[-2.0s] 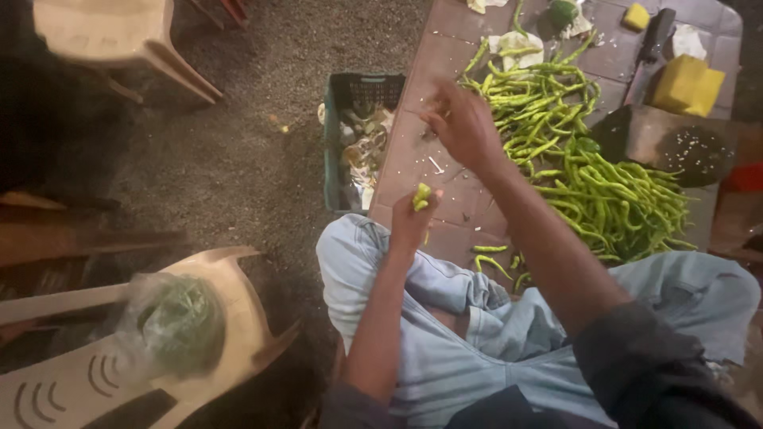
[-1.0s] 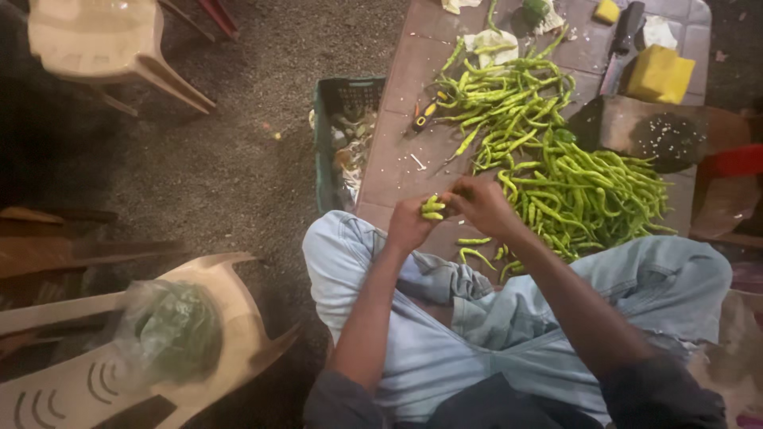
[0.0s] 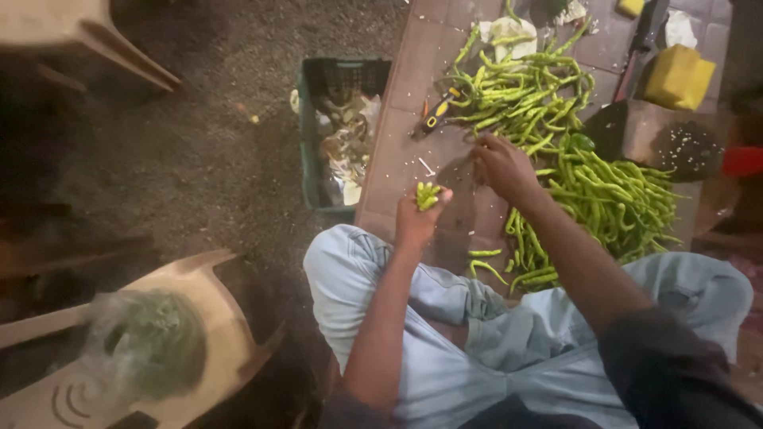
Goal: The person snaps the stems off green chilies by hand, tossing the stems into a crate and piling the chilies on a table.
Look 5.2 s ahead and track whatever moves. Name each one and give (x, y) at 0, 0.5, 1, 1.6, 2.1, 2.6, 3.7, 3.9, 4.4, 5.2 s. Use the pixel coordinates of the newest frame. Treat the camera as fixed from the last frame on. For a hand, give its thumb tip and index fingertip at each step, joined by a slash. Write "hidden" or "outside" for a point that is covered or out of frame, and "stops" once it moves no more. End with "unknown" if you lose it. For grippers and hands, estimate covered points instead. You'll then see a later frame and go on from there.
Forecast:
bunch of green chilies: (427, 195) (453, 226) (406, 193) (397, 191) (478, 251) (471, 243) stops
bunch of green chilies: hidden hidden hidden hidden hidden (460, 177) (444, 187) (423, 193) (404, 169) (446, 182)
left hand: (450, 193)/(443, 191) (469, 230)/(463, 222) (427, 191)/(421, 197) (419, 183)/(416, 193) (481, 248)/(470, 216) (455, 198)/(443, 181) (451, 194)/(448, 194) (429, 182)/(434, 189) (414, 170)/(421, 177) (453, 191)/(458, 193)
right hand: (476, 163)/(470, 153) (471, 210)/(472, 206) (406, 116)/(413, 79) (387, 111)/(388, 81) (496, 196)/(485, 168) (469, 168)/(472, 159) (449, 183)/(465, 177) (417, 142)/(430, 138) (446, 165)/(452, 155) (464, 190)/(463, 187)

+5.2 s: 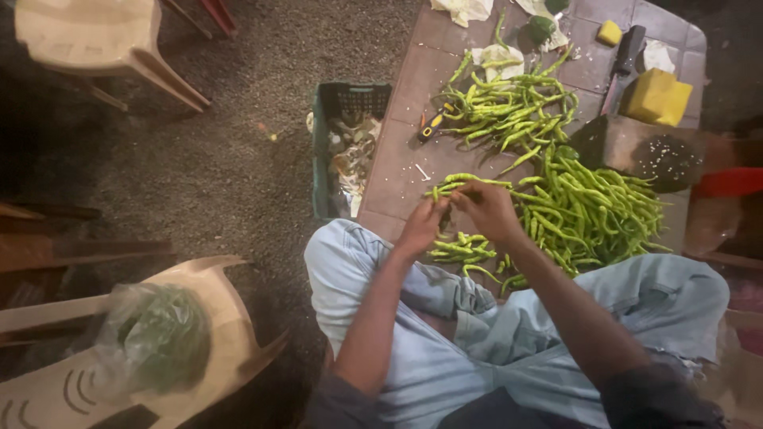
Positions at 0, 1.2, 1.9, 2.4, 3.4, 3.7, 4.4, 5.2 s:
bunch of green chilies: (439, 192) (431, 205) (434, 210) (394, 183) (426, 206) (399, 192) (452, 228) hidden
left hand: (445, 200)/(450, 203) (440, 197)/(452, 208) (446, 200)/(452, 218) (408, 172)/(408, 191) (441, 200)/(443, 220) (402, 182)/(413, 187) (457, 243)/(455, 214) (468, 228)/(462, 222)
right hand: (454, 198)/(454, 196) (473, 216)/(466, 209) (453, 206)/(456, 202) (420, 119)/(421, 107) (452, 182)/(455, 180) (411, 105)/(410, 79) (486, 211)/(478, 188) (480, 213)/(478, 209)

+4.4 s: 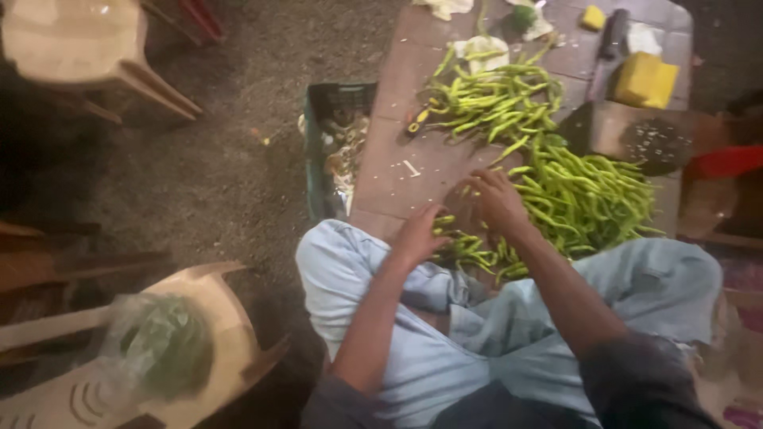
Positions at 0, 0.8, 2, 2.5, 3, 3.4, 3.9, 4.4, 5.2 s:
loose pile of green chilies: (495, 102) (495, 102) (513, 106) (520, 116) (510, 118) stops
bunch of green chilies: hidden hidden hidden hidden (454, 164) (442, 202) (395, 189) (402, 188) (414, 197)
left hand: (449, 240)/(445, 211) (459, 225)/(453, 219) (458, 207)/(453, 201) (448, 204)/(442, 199) (456, 208)/(447, 181) (446, 210)/(436, 209) (391, 183)/(400, 198) (410, 181)/(414, 192) (421, 195)/(428, 197)
right hand: (477, 207)/(468, 184) (470, 209)/(468, 206) (475, 146)/(467, 118) (462, 133)/(469, 127) (480, 165)/(479, 159) (441, 189)/(452, 188) (375, 153)/(367, 145) (457, 151)/(454, 137) (419, 181)/(423, 176)

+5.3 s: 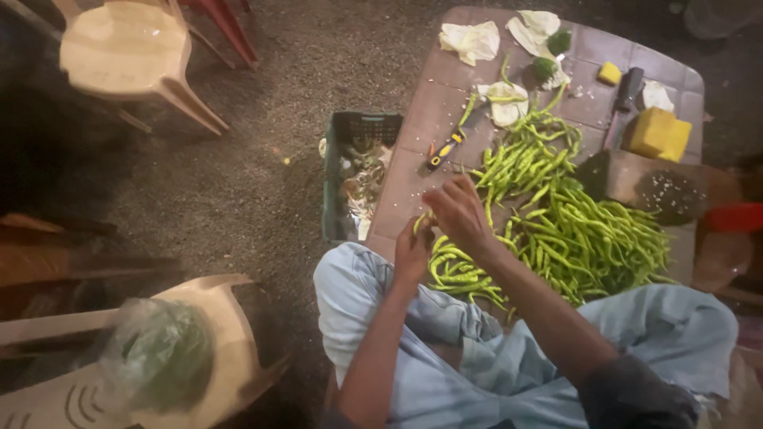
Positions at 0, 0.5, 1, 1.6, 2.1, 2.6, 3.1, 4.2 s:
bunch of green chilies: (421, 223) (399, 228) (423, 234) (403, 226) (395, 216) (415, 216) (438, 230) (405, 211)
left hand: (427, 221)/(436, 225) (421, 209)/(415, 228) (440, 230)/(444, 226) (424, 219)/(419, 221) (409, 205)/(416, 204) (429, 209)/(442, 207) (449, 227)/(456, 222) (427, 203)/(421, 212)
right hand: (430, 203)/(430, 198) (460, 197)/(472, 185) (461, 250)/(462, 240) (446, 204)/(447, 212) (462, 190)/(454, 175) (463, 225)/(461, 215) (467, 196)/(467, 200) (497, 164)/(494, 161)

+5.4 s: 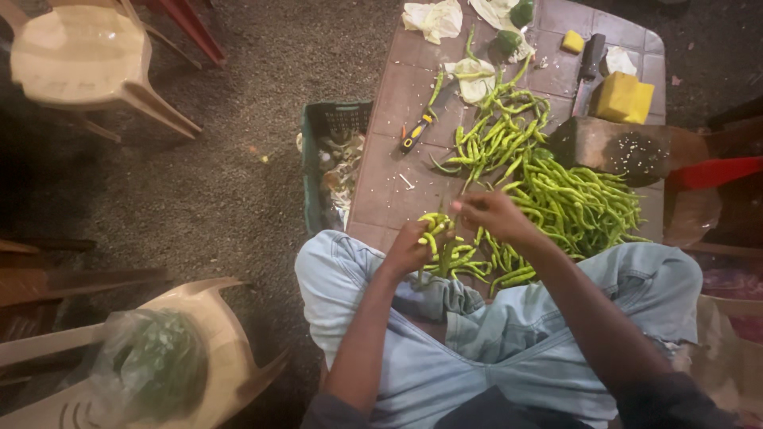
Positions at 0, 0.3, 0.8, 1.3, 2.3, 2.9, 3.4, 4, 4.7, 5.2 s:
bunch of green chilies: (433, 230) (433, 225) (412, 212) (416, 211) (421, 215) (421, 217) (431, 231) (372, 209) (414, 214) (429, 218)
left hand: (452, 234)/(450, 235) (453, 236)/(451, 232) (423, 214)/(423, 212) (429, 215)/(432, 212) (441, 217)/(432, 215) (439, 220)/(437, 219) (450, 241)/(444, 241) (390, 205)/(393, 204) (434, 217)/(425, 215) (452, 223)/(447, 221)
right hand: (457, 207)/(458, 208) (442, 205)/(449, 202) (399, 142)/(401, 151) (413, 190)/(423, 187) (490, 184)/(487, 178) (455, 226)/(454, 217) (452, 221)/(462, 223) (373, 151)/(380, 135) (461, 222)/(458, 216) (463, 220)/(457, 221)

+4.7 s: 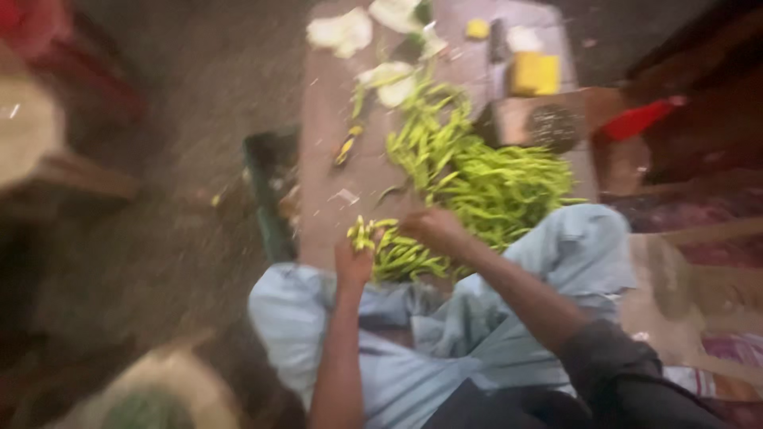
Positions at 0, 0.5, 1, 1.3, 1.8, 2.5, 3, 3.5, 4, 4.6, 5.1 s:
bunch of green chilies: (361, 235) (374, 237) (342, 230) (363, 236) (412, 237) (411, 243) (411, 243) (411, 243) hidden hidden hidden
bunch of green chilies: hidden hidden hidden hidden hidden (393, 235) (380, 238) (368, 230) (394, 238) (348, 229) (388, 231)
left hand: (378, 234)/(370, 235) (395, 238)/(391, 236) (354, 238)/(341, 226) (377, 234)/(375, 233) (425, 248)/(402, 213) (397, 246)/(393, 240) (386, 238)/(384, 245) (383, 228)/(378, 229) (403, 244)/(397, 241) (364, 223)/(361, 230) (397, 241)/(392, 229)
right hand: (404, 234)/(401, 228) (403, 232)/(399, 234) (358, 210)/(357, 205) (288, 186)/(285, 157) (389, 162)/(388, 159) (398, 231)/(398, 233) (426, 177)/(425, 171) (408, 150)/(408, 144) (411, 232)/(409, 237) (400, 185)/(403, 181) (406, 223)/(404, 227)

